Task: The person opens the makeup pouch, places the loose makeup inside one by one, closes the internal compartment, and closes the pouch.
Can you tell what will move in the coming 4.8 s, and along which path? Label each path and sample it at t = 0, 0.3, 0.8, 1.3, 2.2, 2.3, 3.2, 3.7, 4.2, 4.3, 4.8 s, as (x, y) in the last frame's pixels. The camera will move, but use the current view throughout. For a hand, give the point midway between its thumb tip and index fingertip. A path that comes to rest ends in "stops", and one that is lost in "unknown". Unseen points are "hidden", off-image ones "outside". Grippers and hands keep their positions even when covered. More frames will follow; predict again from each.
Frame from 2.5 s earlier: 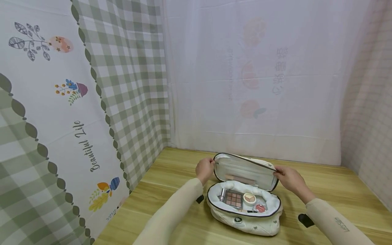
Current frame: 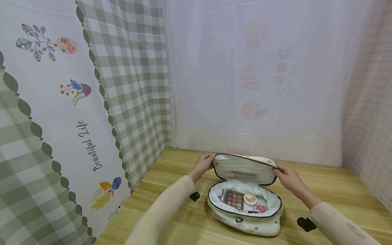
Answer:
left hand: (220, 159) (220, 162) (220, 173) (219, 194) (220, 204) (220, 205) (232, 185) (231, 190) stops
right hand: (277, 167) (277, 167) (277, 184) (278, 208) (272, 214) (272, 214) (272, 182) (268, 178) (268, 181) (268, 182) (267, 188)

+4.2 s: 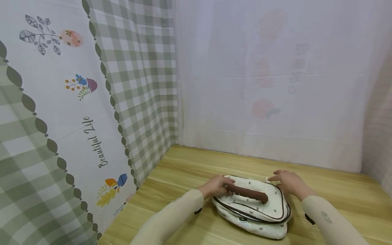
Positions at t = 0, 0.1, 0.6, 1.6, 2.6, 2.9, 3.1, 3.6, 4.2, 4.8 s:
left hand: (237, 194) (237, 195) (237, 195) (238, 193) (238, 193) (238, 193) (237, 193) (238, 193) (238, 186) (235, 181)
right hand: (278, 185) (277, 186) (277, 193) (298, 196) (287, 231) (267, 230) (259, 225) (266, 228) (274, 224) (277, 217)

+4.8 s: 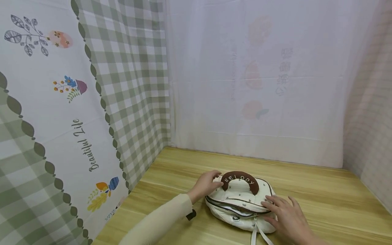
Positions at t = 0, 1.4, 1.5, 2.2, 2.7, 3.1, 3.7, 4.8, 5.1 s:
left hand: (227, 180) (259, 223) (258, 222) (235, 214) (212, 201) (205, 190) (209, 183) (210, 192) (209, 191)
right hand: (268, 213) (257, 193) (257, 193) (259, 192) (261, 193) (262, 194) (263, 192) (238, 189) (226, 199)

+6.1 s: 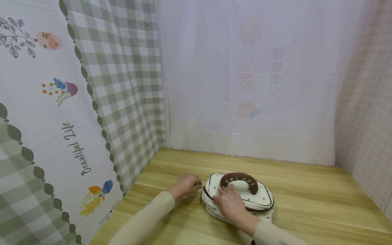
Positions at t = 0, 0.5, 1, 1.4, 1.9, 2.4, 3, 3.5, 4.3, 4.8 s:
cream makeup pouch with brown handle: (238, 201) (238, 200) (239, 200) (237, 193) (236, 185) stops
left hand: (205, 188) (207, 184) (208, 182) (204, 186) (214, 198) (218, 200) (217, 193) (216, 189) (211, 182) (220, 201)
right hand: (217, 202) (217, 204) (221, 207) (232, 207) (252, 198) (231, 200) (234, 197) (232, 200) (247, 178) (260, 167)

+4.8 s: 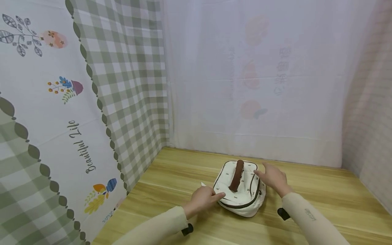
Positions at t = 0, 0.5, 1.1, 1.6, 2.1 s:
right hand: (264, 168) (263, 176) (270, 169) (269, 170) unknown

